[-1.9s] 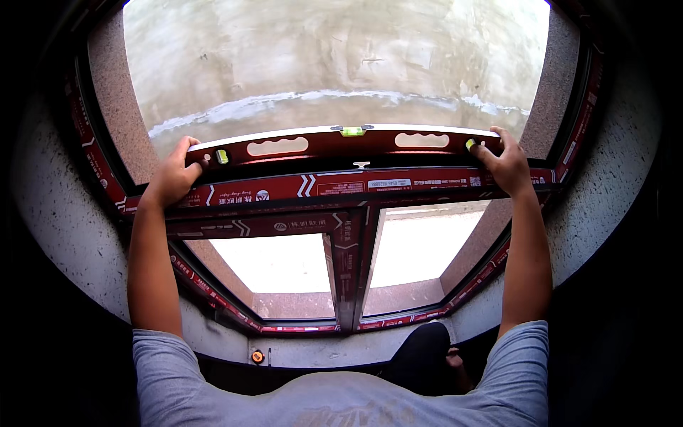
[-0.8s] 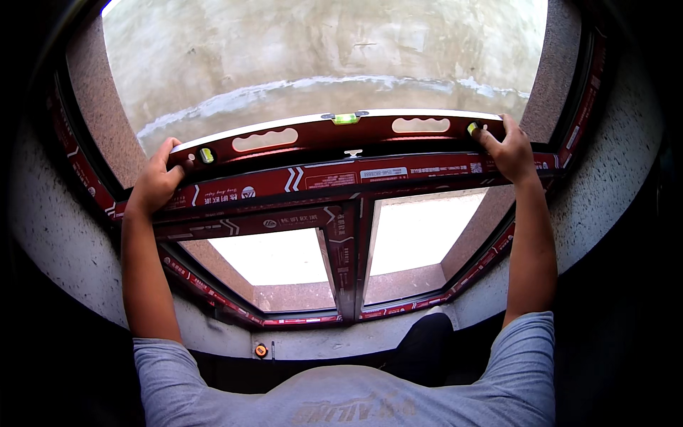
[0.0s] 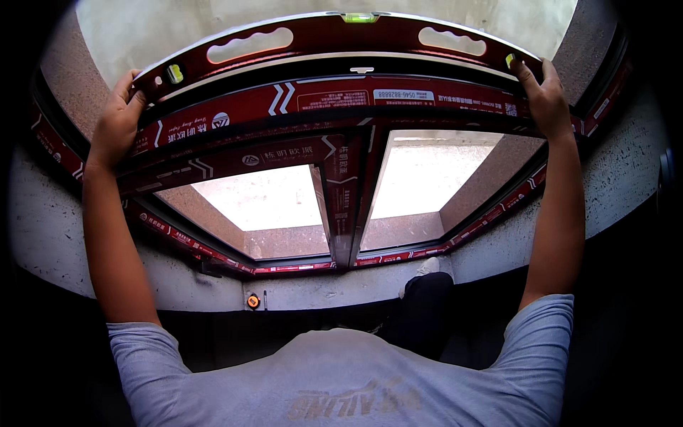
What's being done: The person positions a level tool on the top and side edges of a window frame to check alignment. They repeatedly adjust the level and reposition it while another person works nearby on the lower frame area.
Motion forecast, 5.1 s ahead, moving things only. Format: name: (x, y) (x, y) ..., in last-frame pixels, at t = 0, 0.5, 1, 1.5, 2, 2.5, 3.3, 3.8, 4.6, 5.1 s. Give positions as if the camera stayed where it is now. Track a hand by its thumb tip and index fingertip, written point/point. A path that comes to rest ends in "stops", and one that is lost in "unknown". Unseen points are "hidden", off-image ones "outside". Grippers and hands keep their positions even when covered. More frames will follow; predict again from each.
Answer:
red spirit level: (360, 34) (348, 45) (396, 30) (393, 30) (434, 57) (251, 58) (346, 55) (343, 63) (345, 39) (348, 33)
left hand: (148, 81)/(159, 77) (149, 83)/(160, 74) (151, 82)/(166, 71) (157, 80)/(169, 72) (124, 87)/(137, 71) (118, 90)/(126, 75) (120, 89)/(130, 73) (115, 91)/(123, 73) (128, 93)/(142, 81) (117, 99)/(129, 86)
right hand: (516, 60)/(526, 65) (522, 62)/(530, 55) (537, 80)/(535, 56) (535, 66)/(535, 51) (526, 64)/(525, 52) (525, 65)/(525, 52) (530, 66)/(530, 52) (530, 66)/(533, 52) (516, 68)/(522, 61) (520, 67)/(527, 55)

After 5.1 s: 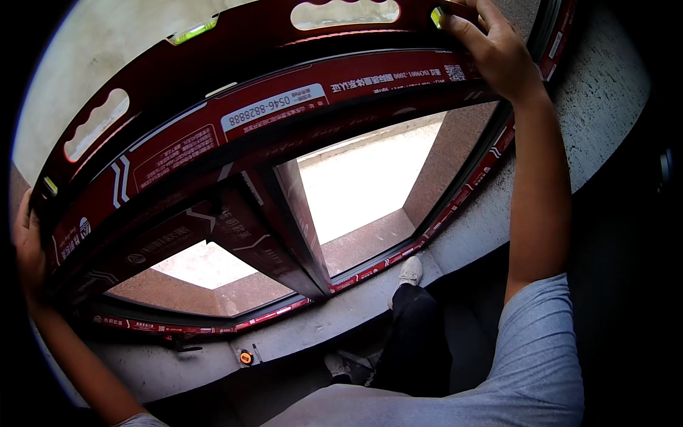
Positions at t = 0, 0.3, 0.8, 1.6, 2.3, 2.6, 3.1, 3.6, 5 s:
red spirit level: (203, 51) (209, 53) (210, 63) (192, 75) (194, 74) (204, 80) (204, 89) (218, 85) (171, 107)
left hand: (35, 208)/(44, 189) (36, 184)/(54, 179) (44, 187)/(57, 191) (38, 168)/(63, 182) (24, 203)/(57, 203) (36, 203)/(67, 211) (52, 213)/(57, 214) (54, 201)/(64, 203) (58, 214)/(60, 216)
right hand: (447, 15)/(452, 2) (456, 7)/(452, 12) (458, 1)/(446, 17) (445, 2)/(454, 42) outside/(459, 36) (450, 3)/(457, 33) (438, 11)/(450, 40) (445, 11)/(453, 31) (147, 101)/(177, 103)

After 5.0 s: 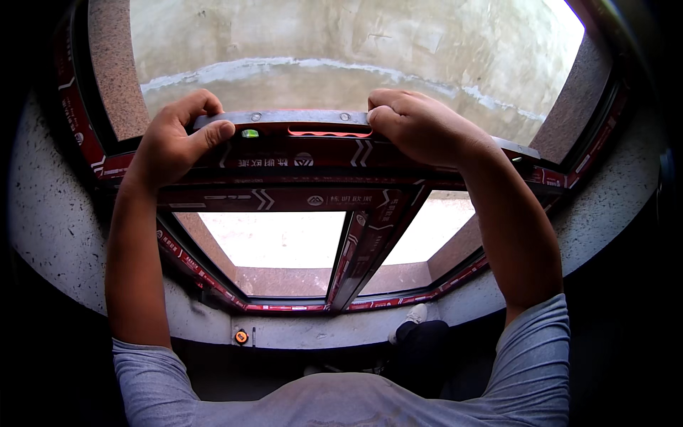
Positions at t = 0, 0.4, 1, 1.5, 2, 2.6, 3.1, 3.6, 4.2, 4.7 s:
right hand: (380, 114)/(384, 124) (387, 117)/(387, 128) (375, 119)/(375, 129) (384, 122)/(379, 132) (369, 122)/(365, 132) (370, 117)/(366, 127) (391, 119)/(386, 127) (388, 122)/(378, 128) (366, 123)/(357, 127) (378, 119)/(370, 132)

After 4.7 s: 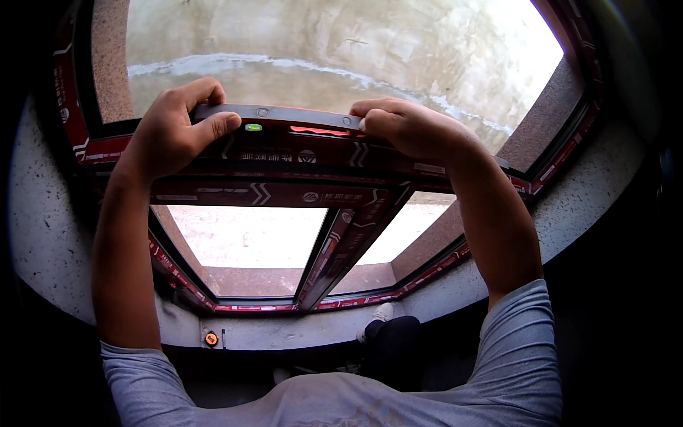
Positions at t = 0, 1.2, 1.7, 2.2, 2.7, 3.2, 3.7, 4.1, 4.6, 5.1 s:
red spirit level: (391, 131) (390, 133) (393, 139) (391, 138) (389, 138) (387, 138) (383, 136) (380, 124) stops
left hand: (236, 118)/(214, 120) (234, 118)/(213, 119) (239, 117)/(218, 119) (226, 114)/(206, 120) (223, 115)/(205, 119) (221, 115)/(201, 117) (219, 113)/(200, 117) (196, 99)/(189, 98) (187, 89)/(181, 95) (182, 92)/(176, 96)
right hand: (370, 124)/(359, 135) (346, 120)/(353, 133) (434, 102)/(426, 105) (460, 149)/(454, 145) (443, 139)/(456, 154) (392, 131)/(427, 148) (496, 145)/(495, 152) (495, 139)/(495, 150) (488, 145)/(478, 152) (481, 153)/(474, 158)

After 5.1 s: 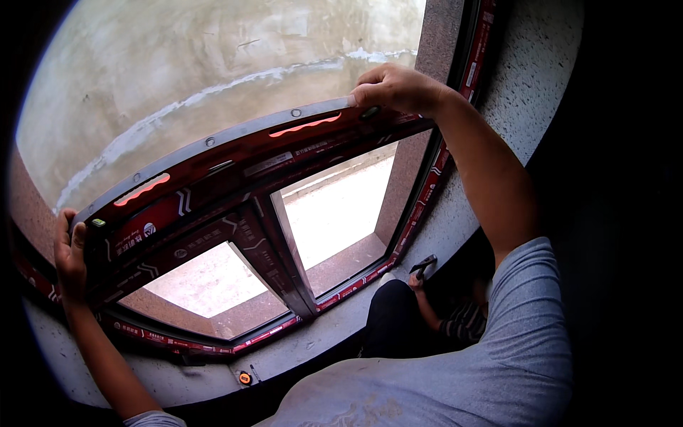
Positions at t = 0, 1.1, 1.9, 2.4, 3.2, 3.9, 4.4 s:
red spirit level: (209, 152) (215, 153) (214, 152) (215, 153) (215, 152) (218, 146) (221, 118)
right hand: (352, 100)/(358, 106) (375, 94)/(365, 101) (369, 91)/(366, 97) (368, 87)/(366, 97) (368, 87)/(367, 97) (397, 64)/(397, 78) (401, 58)/(400, 63)

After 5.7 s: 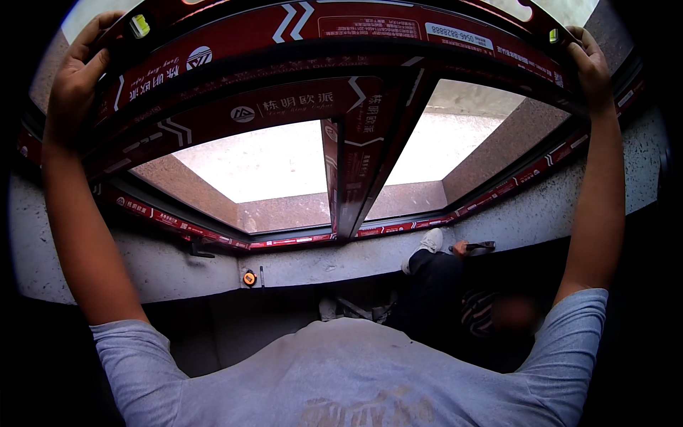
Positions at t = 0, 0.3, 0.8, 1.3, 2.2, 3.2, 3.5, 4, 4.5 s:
red spirit level: (368, 1) (475, 12) (219, 1) (451, 5) outside outside outside outside outside
left hand: (110, 44)/(126, 17) (106, 45)/(121, 16) (102, 46)/(117, 19) (101, 48)/(121, 30) (90, 60)/(96, 37) (107, 43)/(123, 26) (106, 41)/(121, 21) (124, 41)/(132, 29) (131, 51)/(133, 34)
right hand: (566, 39)/(557, 30) (565, 37)/(557, 30) (568, 36)/(558, 26) (569, 37)/(561, 29) (568, 40)/(563, 33) (567, 39)/(562, 31) (567, 38)/(563, 31) (569, 50)/(565, 36) (564, 54)/(561, 37)

